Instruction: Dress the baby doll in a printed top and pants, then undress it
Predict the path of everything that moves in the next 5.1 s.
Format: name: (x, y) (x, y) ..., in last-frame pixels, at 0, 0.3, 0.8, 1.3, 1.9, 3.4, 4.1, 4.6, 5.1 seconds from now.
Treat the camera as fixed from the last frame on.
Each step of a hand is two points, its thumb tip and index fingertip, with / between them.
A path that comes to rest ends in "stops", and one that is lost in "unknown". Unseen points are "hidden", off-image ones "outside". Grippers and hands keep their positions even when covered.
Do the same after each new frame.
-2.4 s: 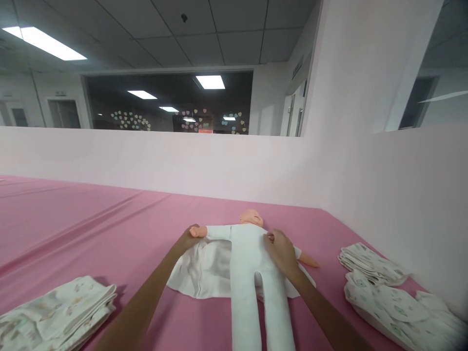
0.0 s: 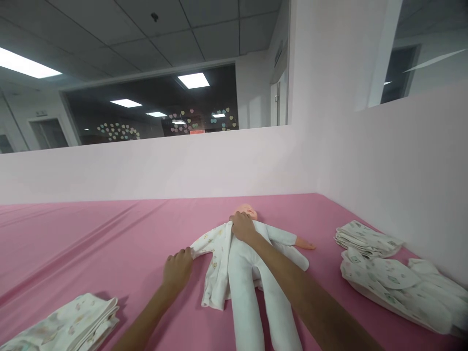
baby doll with white body: (247, 253) (248, 255) (253, 260) (243, 259) (239, 260) (235, 266) (239, 268) (243, 272) (247, 277)
printed baby top: (221, 253) (220, 254) (220, 261) (221, 252) (269, 263) (274, 266) (275, 264) (269, 259) (240, 254)
left hand: (182, 260)/(187, 259) (179, 258)/(184, 259) (212, 242)/(215, 235) (287, 246)/(288, 235) (273, 240)/(280, 231) (286, 242)/(277, 241) (281, 239)/(277, 235) (225, 240)/(221, 240) (217, 236)/(207, 247)
right hand: (237, 222)/(232, 224) (236, 222)/(232, 223) (302, 257)/(303, 267) (284, 288)/(282, 287) (337, 249)/(333, 254) (300, 237)/(298, 241) (287, 238)/(284, 231) (290, 274)/(299, 276) (258, 252)/(254, 255)

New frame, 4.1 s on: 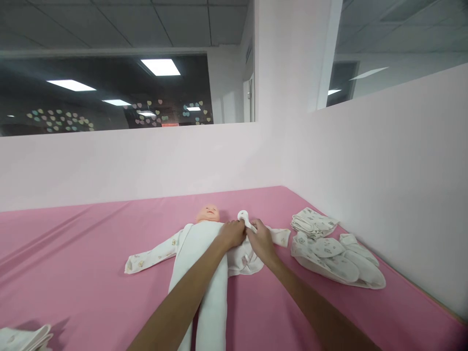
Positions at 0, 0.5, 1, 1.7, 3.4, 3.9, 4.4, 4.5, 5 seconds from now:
baby doll with white body: (202, 263) (201, 267) (199, 273) stops
printed baby top: (240, 253) (233, 250) (202, 250) (205, 262) (207, 260) (208, 261) (207, 263) stops
left hand: (244, 231)/(242, 227) (188, 238)/(186, 238) (178, 234)/(167, 248) (202, 225)/(201, 232) (210, 220)/(206, 225) (208, 224)/(207, 226) (208, 225)/(207, 231) (205, 222)/(203, 232) (208, 222)/(200, 230)
right hand: (249, 228)/(247, 223) (249, 261)/(255, 262) (217, 245)/(214, 249) (209, 230)/(212, 227) (213, 220)/(215, 221) (213, 221)/(214, 223) unknown

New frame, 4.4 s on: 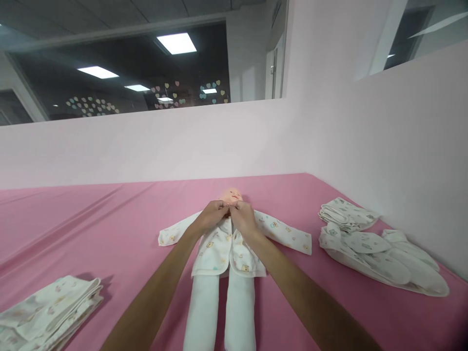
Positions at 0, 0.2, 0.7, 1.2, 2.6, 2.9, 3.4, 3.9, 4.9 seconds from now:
printed baby top: (230, 245) (229, 245) (228, 245) (229, 245) (230, 236) stops
left hand: (230, 208)/(230, 214) (228, 205)/(225, 215) (231, 205)/(222, 213) (230, 207)/(225, 213) (219, 214)/(222, 216) (221, 218)/(224, 219) (220, 223)/(225, 224) (225, 221)/(230, 223) (221, 218)/(224, 215)

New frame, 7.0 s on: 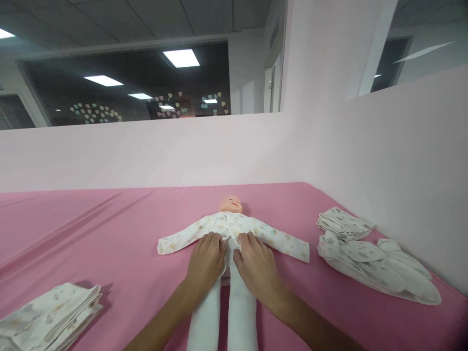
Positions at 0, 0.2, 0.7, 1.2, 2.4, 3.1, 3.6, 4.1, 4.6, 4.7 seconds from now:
printed baby top: (230, 234) (228, 232) (224, 233) (218, 235) (211, 238) stops
right hand: (246, 250)/(240, 249) (255, 253)/(242, 247) (248, 240)/(248, 249) (239, 245)/(232, 240) (235, 253)/(226, 242) (233, 259)/(220, 248) (235, 257)/(226, 240) stops

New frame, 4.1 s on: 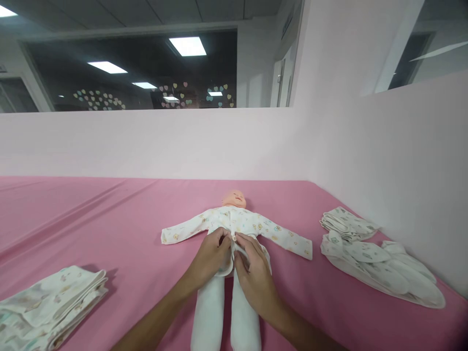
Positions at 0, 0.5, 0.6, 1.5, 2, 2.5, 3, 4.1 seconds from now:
printed baby top: (234, 232) (235, 232) (236, 233) (228, 244) (225, 237) (241, 234) stops
printed baby pants: (55, 306) (55, 306) (55, 306) (55, 306) (55, 306) (55, 306) (73, 317) outside
left hand: (230, 235)/(226, 245) (230, 234)/(229, 244) (230, 233)/(228, 244) (210, 221)/(211, 228) (211, 218)/(212, 224) (162, 265)/(170, 251) unknown
right hand: (239, 250)/(233, 234) (239, 252)/(232, 236) (239, 251)/(231, 237) (255, 228)/(251, 236) (255, 222)/(252, 227) (258, 233)/(252, 229) (258, 227)/(253, 224) (274, 269)/(262, 262)

